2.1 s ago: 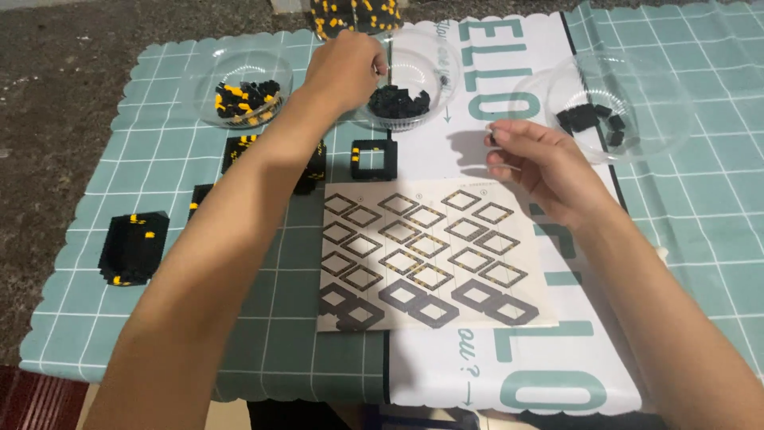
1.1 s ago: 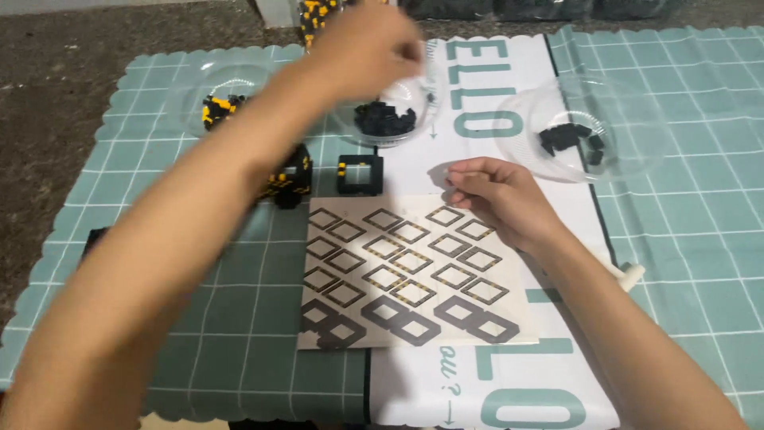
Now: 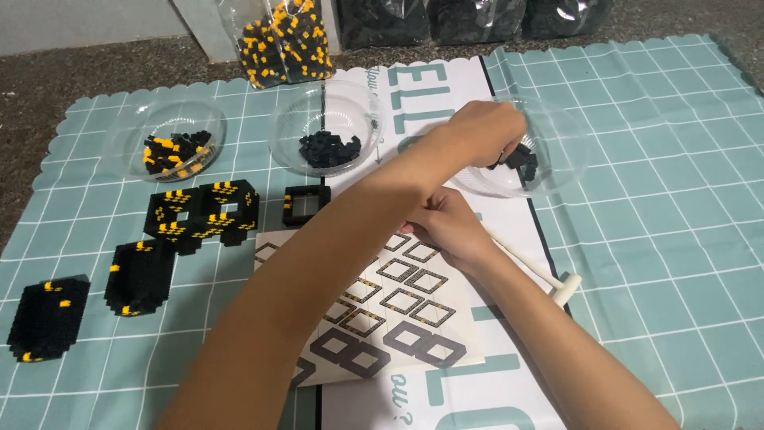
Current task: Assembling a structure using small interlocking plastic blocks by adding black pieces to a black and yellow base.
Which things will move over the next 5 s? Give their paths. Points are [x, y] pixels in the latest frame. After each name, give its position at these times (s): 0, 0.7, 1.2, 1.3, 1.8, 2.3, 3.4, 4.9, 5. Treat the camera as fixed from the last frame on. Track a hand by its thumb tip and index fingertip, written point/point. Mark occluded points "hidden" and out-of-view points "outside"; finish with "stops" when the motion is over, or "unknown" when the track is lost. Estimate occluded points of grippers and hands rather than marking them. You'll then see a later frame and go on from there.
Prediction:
black block strip: hidden hidden hidden hidden [494, 104] [354, 222] [329, 211] hidden hidden
left hand: [485, 150]/[499, 158] [518, 158]/[541, 119] [523, 160]/[540, 167] [526, 168]/[545, 175] [484, 111]/[504, 107] [356, 233]/[357, 210] [337, 225]/[323, 192] [349, 223]/[359, 209] [351, 224]/[361, 210]
right hand: [393, 207]/[394, 207] [398, 205]/[395, 203] [401, 201]/[395, 196] [400, 201]/[394, 196] [405, 206]/[387, 202] [365, 225]/[363, 234] [376, 216]/[375, 226] [374, 226]/[370, 210] [375, 225]/[375, 210]

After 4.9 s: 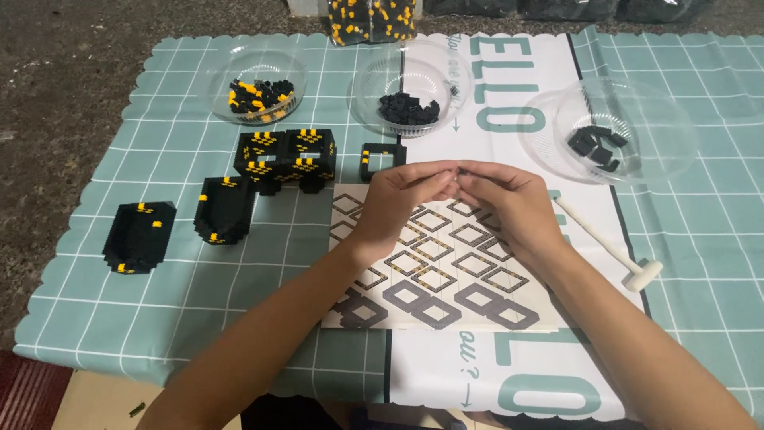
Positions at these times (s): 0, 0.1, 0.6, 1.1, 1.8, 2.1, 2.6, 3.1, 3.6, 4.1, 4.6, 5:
small black block piece: hidden hidden [459, 175] [472, 164] [482, 161] [473, 173] [470, 179] [468, 183] stops
left hand: [448, 175]/[455, 164] [449, 177]/[457, 166] [458, 184]/[449, 171] [457, 186]/[449, 170] [457, 185]/[447, 167] [460, 188]/[447, 172] [462, 192]/[447, 177] [461, 191]/[446, 178] [460, 193]/[445, 178] [458, 192]/[444, 178] [458, 192]/[445, 180] [463, 196]/[451, 179]
right hand: [467, 183]/[461, 169] [469, 182]/[466, 169] [463, 179]/[460, 169] [477, 164]/[473, 155] [488, 160]/[487, 151] [480, 171]/[482, 158] [478, 177]/[481, 161] [477, 181]/[477, 165] [477, 180]/[475, 165] [476, 182]/[475, 166] [476, 181]/[474, 167] [470, 186]/[467, 168]

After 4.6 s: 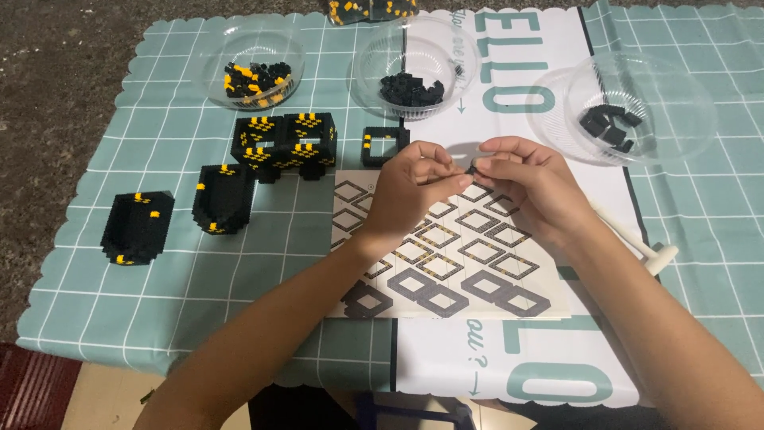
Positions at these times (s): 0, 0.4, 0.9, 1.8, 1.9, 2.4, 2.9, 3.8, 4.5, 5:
black block strip: [470, 171] [470, 174] [466, 172] [453, 163] [453, 162] [454, 162] [431, 135] [436, 135] [440, 140] [440, 141]
short black block strip: hidden hidden hidden hidden hidden hidden [481, 120] [452, 159] [443, 164] [443, 166]
left hand: [465, 177]/[451, 164] [470, 180]/[457, 163] [468, 182]/[453, 162] [454, 161]/[438, 151] [454, 162]/[439, 150] [453, 161]/[439, 149] [434, 135]/[438, 125] [442, 146]/[445, 136] stops
right hand: [483, 164]/[482, 149] [477, 170]/[474, 151] [474, 175]/[470, 155] [649, 95]/[644, 94] [661, 118]/[645, 115] [636, 142]/[626, 146] [491, 120]/[475, 137] [460, 168]/[451, 164] [451, 176]/[442, 172] [451, 175]/[442, 170]

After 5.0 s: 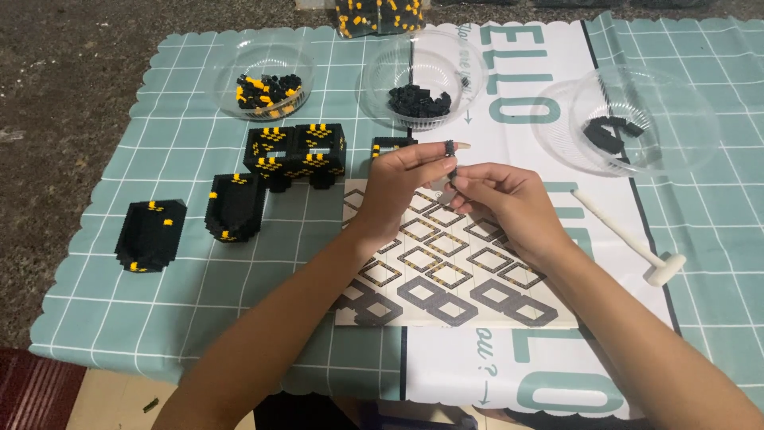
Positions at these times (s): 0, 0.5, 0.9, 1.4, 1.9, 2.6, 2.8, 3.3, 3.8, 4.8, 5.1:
black block strip: [450, 152] [451, 151] [450, 151] [450, 151] [453, 152] [462, 164] [464, 165] [463, 165] [467, 168] stops
left hand: [454, 160]/[455, 150] [453, 161]/[455, 151] [455, 160]/[456, 149] [454, 159]/[456, 151] [456, 162]/[460, 153] [463, 164]/[464, 161] [465, 165]/[464, 159] [464, 163]/[461, 154] [467, 167]/[463, 152] [465, 173]/[459, 154] [464, 176]/[457, 155]
right hand: [461, 185]/[452, 179] [460, 186]/[451, 180] [460, 186]/[451, 180] [461, 185]/[452, 179] [465, 186]/[455, 180] [477, 188]/[477, 164] [475, 190]/[479, 162] [473, 189]/[482, 166] [475, 183]/[486, 161] [473, 186]/[483, 164] [473, 189]/[482, 166]

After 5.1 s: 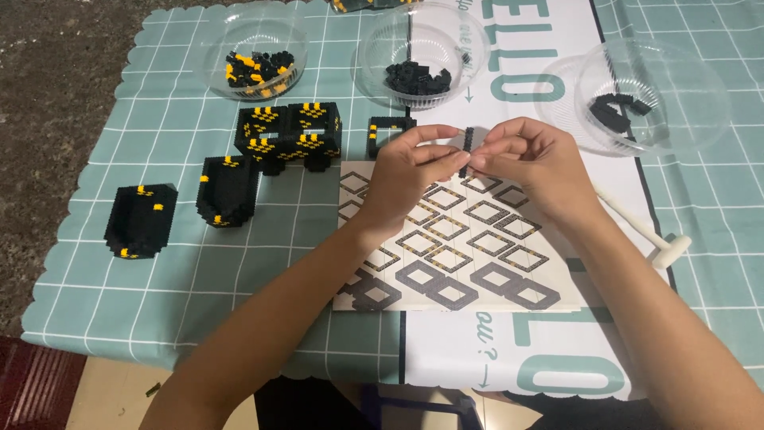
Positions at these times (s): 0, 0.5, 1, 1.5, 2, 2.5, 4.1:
black block strip: [466, 152] [464, 146] [464, 150] [466, 155] [463, 148] [444, 129] [434, 128]
left hand: [465, 156]/[458, 133] [465, 149]/[460, 128] [460, 153]/[458, 134] [461, 158]/[462, 141] [462, 150]/[462, 139] [439, 136]/[442, 130] [427, 130]/[431, 124]
right hand: [474, 169]/[483, 145] [473, 164]/[477, 141] [466, 172]/[474, 144] [468, 178]/[472, 139] [465, 169]/[478, 134] [406, 45]/[420, 35] [434, 17]/[430, 5]

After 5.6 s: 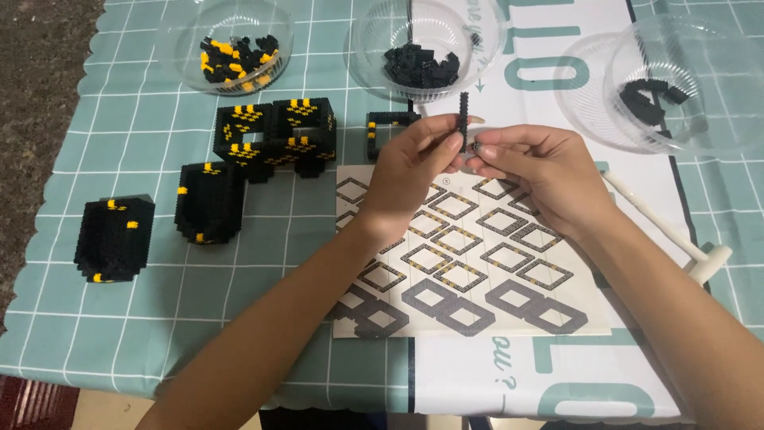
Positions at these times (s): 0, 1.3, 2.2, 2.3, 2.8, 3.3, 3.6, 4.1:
right hand: [481, 154]/[477, 139] [475, 156]/[479, 133] [470, 157]/[473, 133] [472, 158]/[475, 134] [483, 155]/[480, 135] [488, 144]/[478, 136] stops

